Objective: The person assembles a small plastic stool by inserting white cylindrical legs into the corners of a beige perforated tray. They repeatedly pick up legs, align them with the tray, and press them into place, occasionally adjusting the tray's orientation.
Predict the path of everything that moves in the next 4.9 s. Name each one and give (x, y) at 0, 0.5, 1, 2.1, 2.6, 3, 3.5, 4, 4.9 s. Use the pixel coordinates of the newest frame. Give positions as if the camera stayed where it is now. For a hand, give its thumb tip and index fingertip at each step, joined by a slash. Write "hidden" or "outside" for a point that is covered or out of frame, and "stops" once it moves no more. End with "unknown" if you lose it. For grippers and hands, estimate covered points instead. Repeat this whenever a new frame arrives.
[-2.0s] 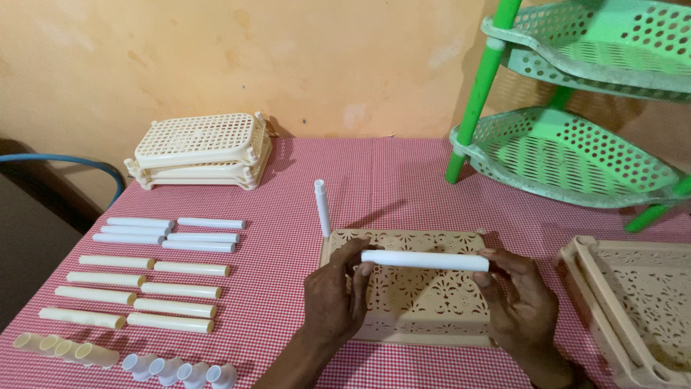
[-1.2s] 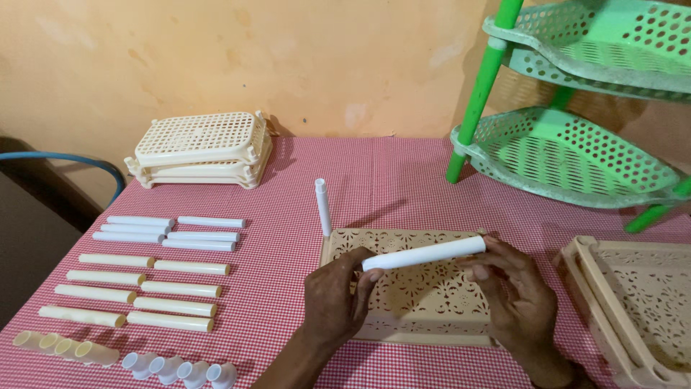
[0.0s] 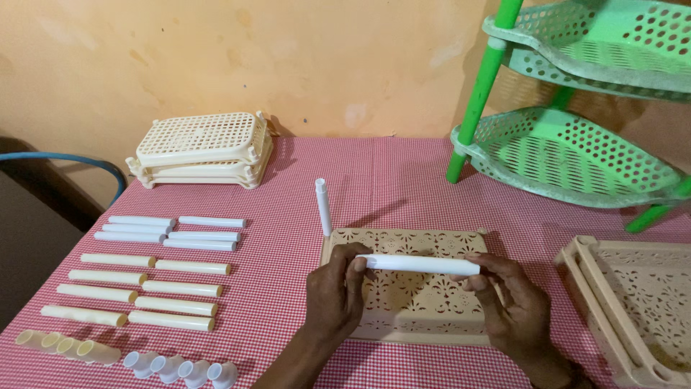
white cylindrical plastic leg: (418, 264) (430, 253) (428, 261) (428, 260) (366, 272) (260, 266) (137, 205) (139, 191) (149, 207)
left hand: (359, 255)/(366, 256) (326, 236)/(344, 256) (322, 237)/(329, 257) (362, 250)/(374, 247) (303, 261)/(318, 250) (196, 289)/(200, 256) (78, 208)/(87, 198) (107, 191)/(115, 188) (114, 204)/(133, 204)
right hand: (474, 278)/(471, 259) (488, 277)/(486, 254) (488, 279)/(484, 258) (487, 280)/(486, 258) (423, 304)/(425, 278) (326, 288)/(323, 256) (179, 217)/(187, 196) (158, 200)/(170, 192) (166, 206)/(177, 208)

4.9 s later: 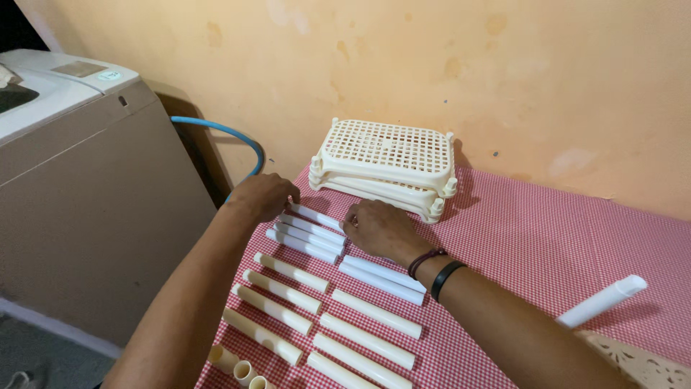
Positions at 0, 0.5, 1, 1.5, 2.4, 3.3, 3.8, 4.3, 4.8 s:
white cylindrical plastic leg: (599, 304) (599, 304) (599, 304) (599, 304) (599, 304) (536, 308) (531, 385) outside outside
beige floral perforated tray: (646, 364) (646, 364) (646, 364) (646, 364) (646, 364) (638, 387) outside outside (607, 381)
left hand: (280, 201)/(294, 205) (276, 204)/(292, 206) (273, 206)/(292, 204) (299, 200)/(297, 170) outside outside outside outside outside
right hand: (345, 226)/(349, 229) (345, 223)/(349, 227) (346, 225)/(351, 226) (353, 227)/(362, 201) outside outside outside outside outside

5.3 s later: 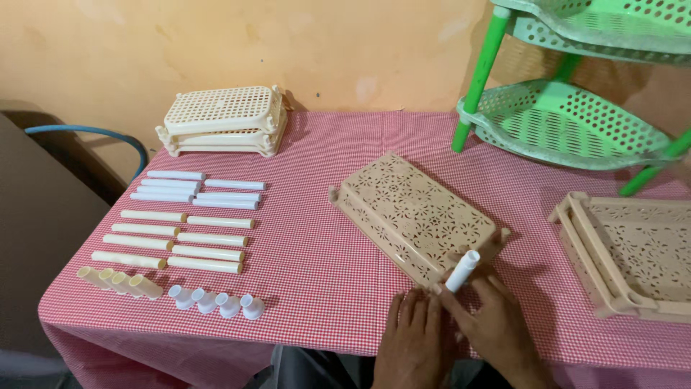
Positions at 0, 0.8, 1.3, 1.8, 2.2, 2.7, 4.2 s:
white cylindrical plastic leg: (462, 271) (517, 228) (518, 229) (516, 235) (517, 233) (517, 234) (460, 198)
beige floral perforated tray: (418, 217) (412, 215) (411, 211) (408, 214) (407, 214) (408, 213) (417, 202)
left hand: (452, 331)/(430, 289) (402, 271)/(388, 220) (476, 269)/(492, 219) (472, 271)/(486, 222) (472, 269)/(486, 220) (473, 267)/(486, 220) (418, 202)/(411, 182)
right hand: (440, 295)/(450, 269) (494, 252)/(499, 236) (496, 248)/(499, 242) (495, 254)/(498, 245) (498, 251)/(497, 242) (498, 252)/(499, 243) (477, 220)/(478, 189)

